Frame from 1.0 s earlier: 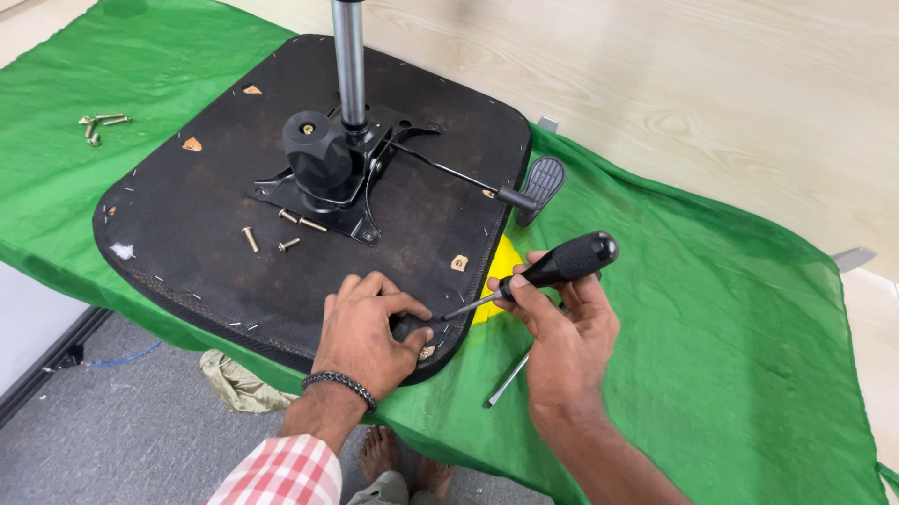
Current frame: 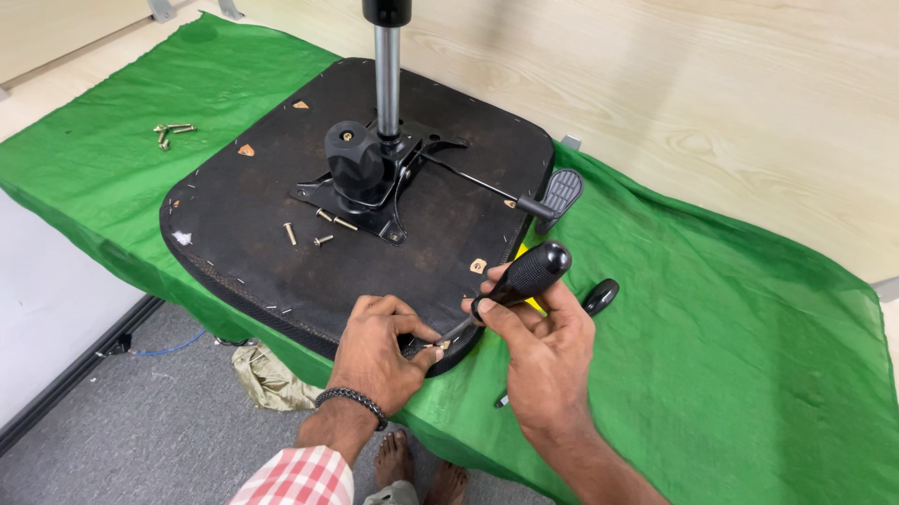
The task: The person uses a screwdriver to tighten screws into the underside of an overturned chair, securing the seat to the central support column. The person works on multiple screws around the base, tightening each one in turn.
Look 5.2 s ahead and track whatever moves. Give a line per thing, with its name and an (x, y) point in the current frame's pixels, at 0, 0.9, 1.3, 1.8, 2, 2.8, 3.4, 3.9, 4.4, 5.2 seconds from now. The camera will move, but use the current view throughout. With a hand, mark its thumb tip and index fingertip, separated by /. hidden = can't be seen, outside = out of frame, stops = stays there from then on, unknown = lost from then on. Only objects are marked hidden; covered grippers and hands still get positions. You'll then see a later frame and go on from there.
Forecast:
large black-handled screwdriver: (508, 289) (514, 307) (509, 308) (505, 304) (503, 305) (504, 293) (504, 301) (479, 290) (476, 273) (459, 277)
left hand: (436, 358)/(438, 337) (437, 373)/(437, 337) (439, 368)/(435, 340) (435, 368)/(436, 336) (434, 365)/(436, 337) (443, 354)/(431, 344) (454, 355)/(444, 327) (455, 353)/(433, 346) (454, 346)/(443, 337) (465, 360)/(424, 358)
right hand: (486, 304)/(495, 272) (496, 321)/(500, 289) (490, 326)/(495, 292) (487, 325)/(489, 291) (488, 327)/(486, 297) (470, 315)/(491, 289) (452, 309)/(479, 286) (450, 313)/(465, 282) (456, 304)/(456, 265) (446, 300)/(454, 265)

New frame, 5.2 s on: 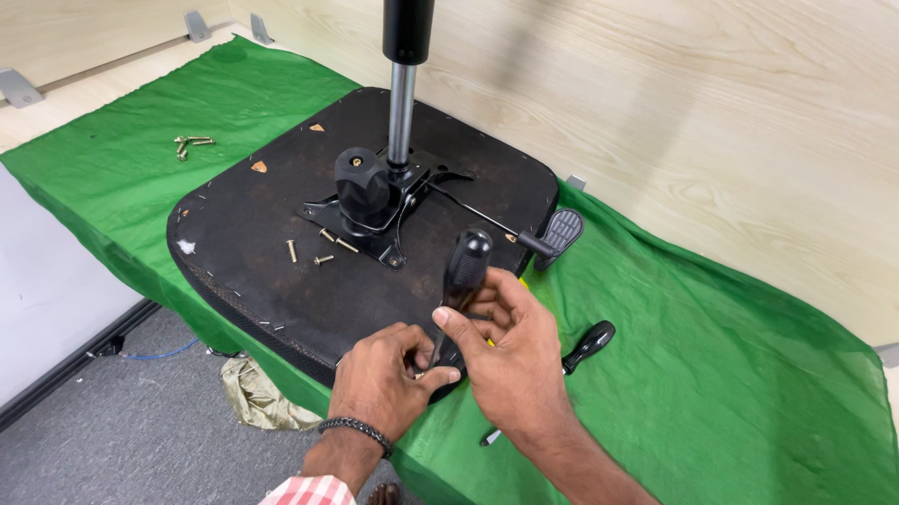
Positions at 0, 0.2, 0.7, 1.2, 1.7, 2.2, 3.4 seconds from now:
large black-handled screwdriver: (455, 295) (459, 286) (446, 289) (462, 285) (463, 288) (459, 268) (445, 266)
left hand: (456, 380)/(415, 374) (450, 365)/(436, 359) (455, 374)/(417, 375) (455, 359)/(441, 354) (460, 368)/(424, 372) (448, 345)/(435, 340) (453, 360)/(420, 355)
right hand: (440, 316)/(451, 282) (450, 305)/(454, 272) (445, 311)/(454, 277) (447, 304)/(464, 259) (442, 300)/(466, 261) (446, 289)/(450, 262) (435, 283)/(436, 260)

